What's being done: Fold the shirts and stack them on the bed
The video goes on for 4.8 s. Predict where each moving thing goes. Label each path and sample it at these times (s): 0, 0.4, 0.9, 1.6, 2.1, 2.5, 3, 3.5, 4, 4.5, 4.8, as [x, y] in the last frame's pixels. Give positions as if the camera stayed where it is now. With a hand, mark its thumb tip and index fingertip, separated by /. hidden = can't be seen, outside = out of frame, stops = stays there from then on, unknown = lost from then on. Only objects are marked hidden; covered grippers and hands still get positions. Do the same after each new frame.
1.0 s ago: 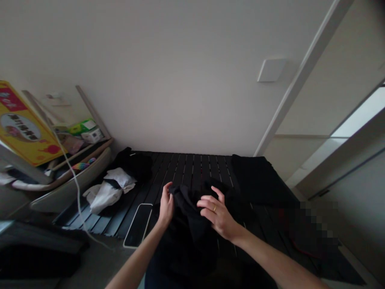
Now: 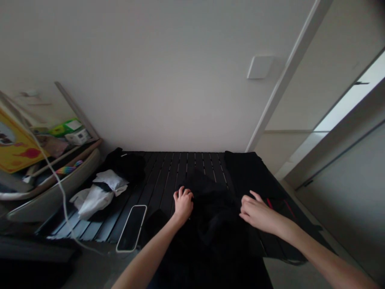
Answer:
black T-shirt with small logo: [208, 223] [196, 214] [191, 216] [195, 211] [191, 214] [191, 206] [189, 185] [190, 187] [199, 188] [199, 191] [198, 186]
left hand: [189, 203]/[193, 198] [158, 196]/[160, 192] [175, 189]/[177, 188] [167, 188]/[163, 180] [157, 185]/[157, 179] [154, 173]/[154, 174] [175, 163]/[173, 156] [177, 166]/[175, 160] [176, 166]/[173, 160] [175, 166]/[171, 159] [174, 164]/[170, 157]
right hand: [243, 212]/[245, 219] [244, 180]/[247, 186] [211, 207]/[206, 194] [258, 177]/[255, 177] [219, 176]/[219, 169] [220, 167]/[219, 169] [199, 163]/[201, 156] [212, 167]/[210, 161] [247, 164]/[245, 160] [222, 160]/[222, 156] [223, 155]/[224, 153]

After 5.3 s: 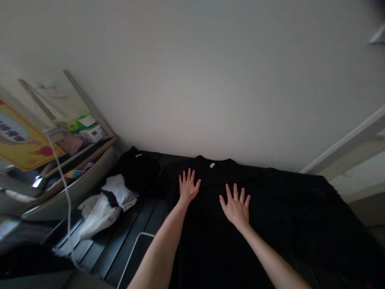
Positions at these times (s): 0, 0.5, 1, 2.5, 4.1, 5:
black T-shirt with small logo: [220, 223] [220, 232] [214, 233] [229, 278] outside [247, 277]
left hand: [200, 181]/[195, 171] [160, 186]/[159, 178] [143, 159]/[145, 153] outside/[162, 283] [169, 205]/[164, 195] [238, 218]/[242, 212]

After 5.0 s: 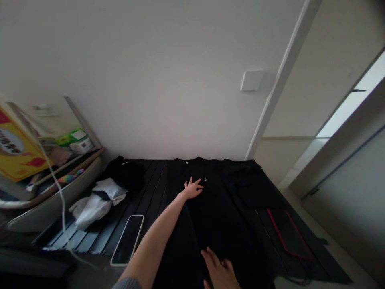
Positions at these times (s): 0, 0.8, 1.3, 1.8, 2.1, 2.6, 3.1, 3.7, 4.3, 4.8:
black T-shirt with small logo: [205, 218] [205, 214] [205, 213] [203, 212] [196, 210] [190, 210] [194, 215] [191, 221] [192, 226] [193, 231]
left hand: [201, 190]/[204, 187] [200, 212]/[198, 196] [193, 208]/[191, 194] [193, 210]/[188, 195] [190, 209]/[186, 195] [188, 209]/[188, 198] [193, 211]/[191, 198] [195, 271]/[200, 248] [207, 271]/[201, 245] [210, 265]/[200, 234]
right hand: [211, 287]/[200, 253] [235, 187]/[241, 181] [236, 179]/[240, 179] [223, 167]/[227, 166] [196, 169]/[197, 164] [175, 191]/[168, 183] [211, 219]/[207, 206] [218, 244]/[217, 247] outside/[223, 260] outside/[233, 274]

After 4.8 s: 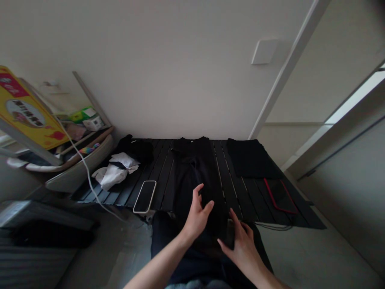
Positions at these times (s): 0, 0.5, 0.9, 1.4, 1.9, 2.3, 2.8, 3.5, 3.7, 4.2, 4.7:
black T-shirt with small logo: [199, 186] [197, 187] [198, 189] [200, 200] [199, 194] [198, 175] [197, 180] [211, 180] [234, 168] [256, 157] [251, 156]
left hand: [213, 204]/[205, 186] [173, 225]/[180, 207] [173, 218]/[189, 209] [183, 220]/[191, 215] [184, 191]/[183, 186] [179, 151]/[175, 146] [185, 172]/[179, 165] [201, 173]/[204, 160] [220, 158]/[224, 144] [231, 165]/[229, 154] [193, 172]/[192, 164]
right hand: [227, 237]/[230, 213] [233, 253]/[221, 240] [241, 218]/[218, 216] [226, 220]/[214, 216] [218, 190]/[219, 186] [214, 150]/[214, 145] [208, 172]/[212, 165] [229, 169]/[220, 162] [249, 152]/[241, 148] [241, 154]/[241, 149] [217, 170]/[220, 162]

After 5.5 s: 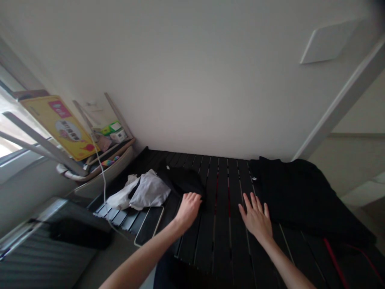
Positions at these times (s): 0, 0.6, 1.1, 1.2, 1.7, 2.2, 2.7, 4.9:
black shirt with white neck label: [182, 181] [223, 211] [224, 220] [222, 226] [218, 220] [196, 205] [209, 223] [220, 203]
left hand: [199, 203]/[200, 203] [174, 192]/[174, 185] [202, 197]/[196, 183] [203, 198]/[202, 184] [171, 190]/[176, 182] [176, 194]/[164, 188] [180, 220]/[189, 209] [182, 165]/[173, 157]
right hand: [241, 207]/[245, 195] [241, 214]/[232, 200] [244, 211]/[233, 209] [239, 213]/[235, 205] [260, 208]/[256, 203] [235, 214]/[231, 213] [228, 216]/[227, 197] [235, 169]/[235, 158]

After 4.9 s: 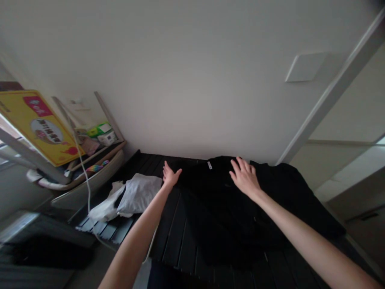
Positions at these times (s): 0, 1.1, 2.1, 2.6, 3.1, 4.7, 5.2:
black shirt with white neck label: [217, 207] [203, 214] [204, 213] [202, 234] [200, 231] [202, 194] [199, 195]
left hand: [181, 170]/[170, 161] [180, 207]/[181, 189] [175, 250]/[175, 249] [162, 240]/[156, 248] outside [188, 166]/[187, 162] [178, 169]/[175, 164]
right hand: [233, 173]/[233, 163] [201, 211]/[208, 198] [243, 259]/[231, 247] outside [243, 259]/[239, 240] unknown

